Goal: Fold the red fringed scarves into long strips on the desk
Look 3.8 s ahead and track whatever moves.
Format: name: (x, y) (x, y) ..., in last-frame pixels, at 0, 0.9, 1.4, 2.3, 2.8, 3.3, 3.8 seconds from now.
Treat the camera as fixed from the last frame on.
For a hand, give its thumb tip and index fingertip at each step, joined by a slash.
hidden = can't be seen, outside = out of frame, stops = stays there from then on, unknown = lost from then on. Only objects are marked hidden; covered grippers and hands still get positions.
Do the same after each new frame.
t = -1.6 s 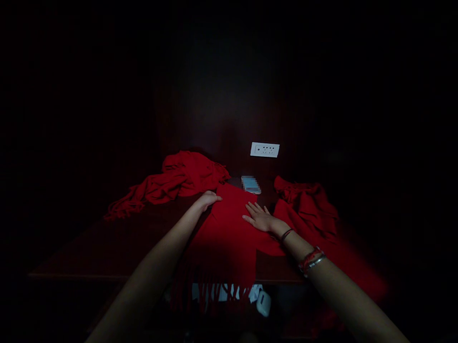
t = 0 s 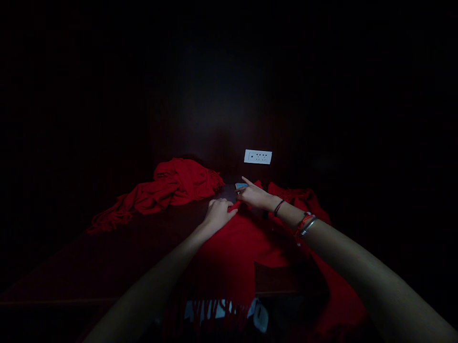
red fringed scarf: (236, 243) (309, 232) (245, 170) (279, 228) (232, 178) (226, 233) (230, 232)
left hand: (238, 208)/(235, 209) (290, 221)/(290, 218) (221, 109)/(214, 107) (285, 218)/(285, 212) (187, 127)/(187, 133) unknown
right hand: (242, 198)/(240, 203) (340, 194)/(333, 199) (293, 155)/(283, 157) (333, 192)/(331, 195) (297, 160)/(289, 162) (289, 199)/(284, 200) (301, 200)/(296, 201)

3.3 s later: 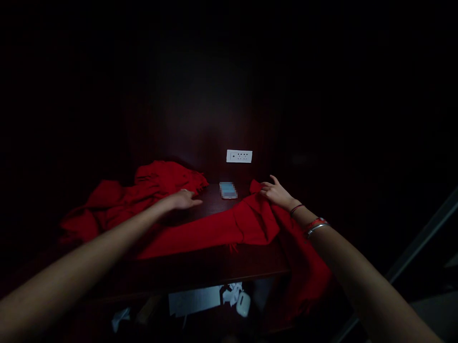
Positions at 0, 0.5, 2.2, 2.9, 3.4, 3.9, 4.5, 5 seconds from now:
red fringed scarf: (208, 230) (210, 229) (184, 229) (197, 227) (188, 229) (183, 233) (196, 227) (202, 226)
right hand: (264, 194)/(260, 195) (273, 194)/(269, 195) (272, 182)/(264, 182) (278, 203)/(267, 205) unknown

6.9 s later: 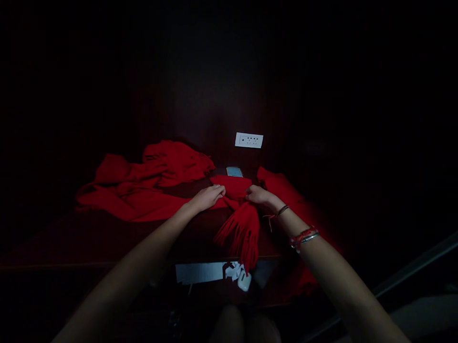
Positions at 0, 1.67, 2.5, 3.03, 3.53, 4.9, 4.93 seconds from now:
red fringed scarf: (186, 205) (195, 202) (183, 202) (198, 194) (195, 213) (191, 206) (191, 205)
left hand: (223, 196)/(224, 197) (230, 198)/(231, 199) (207, 195)/(213, 189) (182, 190)/(184, 190) (173, 232)/(176, 232) (233, 202)/(219, 190) (233, 202)/(219, 190)

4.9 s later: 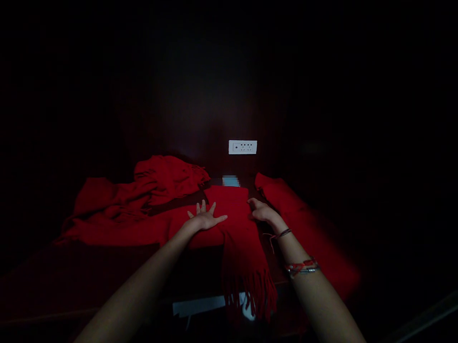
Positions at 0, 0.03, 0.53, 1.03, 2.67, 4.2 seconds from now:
red fringed scarf: (182, 225) (182, 224) (188, 222) (184, 222) (164, 232) (178, 236)
left hand: (227, 216)/(214, 203) (228, 216)/(213, 203) (229, 212)/(224, 201) (231, 222)/(220, 205) (213, 252)/(204, 216) (231, 230)/(212, 214)
right hand: (250, 215)/(246, 202) (250, 216)/(246, 203) (256, 207)/(255, 196) (234, 213)/(238, 203) (217, 218)/(221, 207) (222, 184)/(223, 186)

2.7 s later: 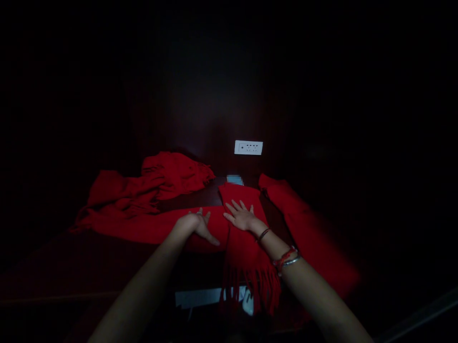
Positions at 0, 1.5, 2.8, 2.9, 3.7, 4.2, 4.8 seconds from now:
red fringed scarf: (172, 226) (183, 231) (185, 229) (185, 229) (182, 226) stops
left hand: (219, 247)/(209, 213) (236, 228)/(217, 211) (235, 222)/(219, 203) (233, 218)/(228, 203) (232, 222)/(217, 205) (232, 224)/(220, 204) (232, 227)/(219, 207)
right hand: (223, 215)/(226, 205) (227, 183)/(227, 184) (248, 201)/(253, 193) (254, 204)/(256, 193) (255, 191)/(251, 191) (244, 187)/(244, 188) (241, 183)/(239, 184)

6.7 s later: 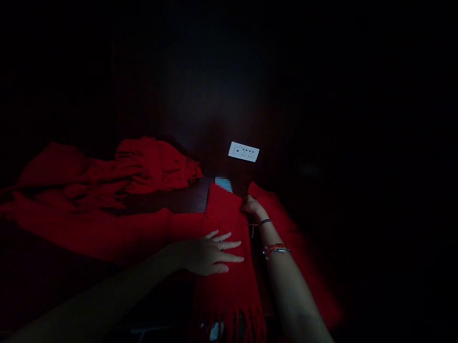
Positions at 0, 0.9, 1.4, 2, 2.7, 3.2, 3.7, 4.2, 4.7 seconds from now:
red fringed scarf: (157, 233) (151, 229) (155, 237) (139, 213) (132, 230) (126, 231) (124, 230) (126, 229) (119, 234)
left hand: (229, 269)/(246, 261) (217, 231)/(204, 211) (117, 210)/(97, 191) (43, 120)/(44, 122) (191, 242)/(195, 222) (193, 224)/(195, 209) (195, 230)/(195, 211) (192, 228)/(190, 209) (185, 224)/(184, 208)
right hand: (243, 210)/(244, 203) (218, 210)/(227, 200) unknown

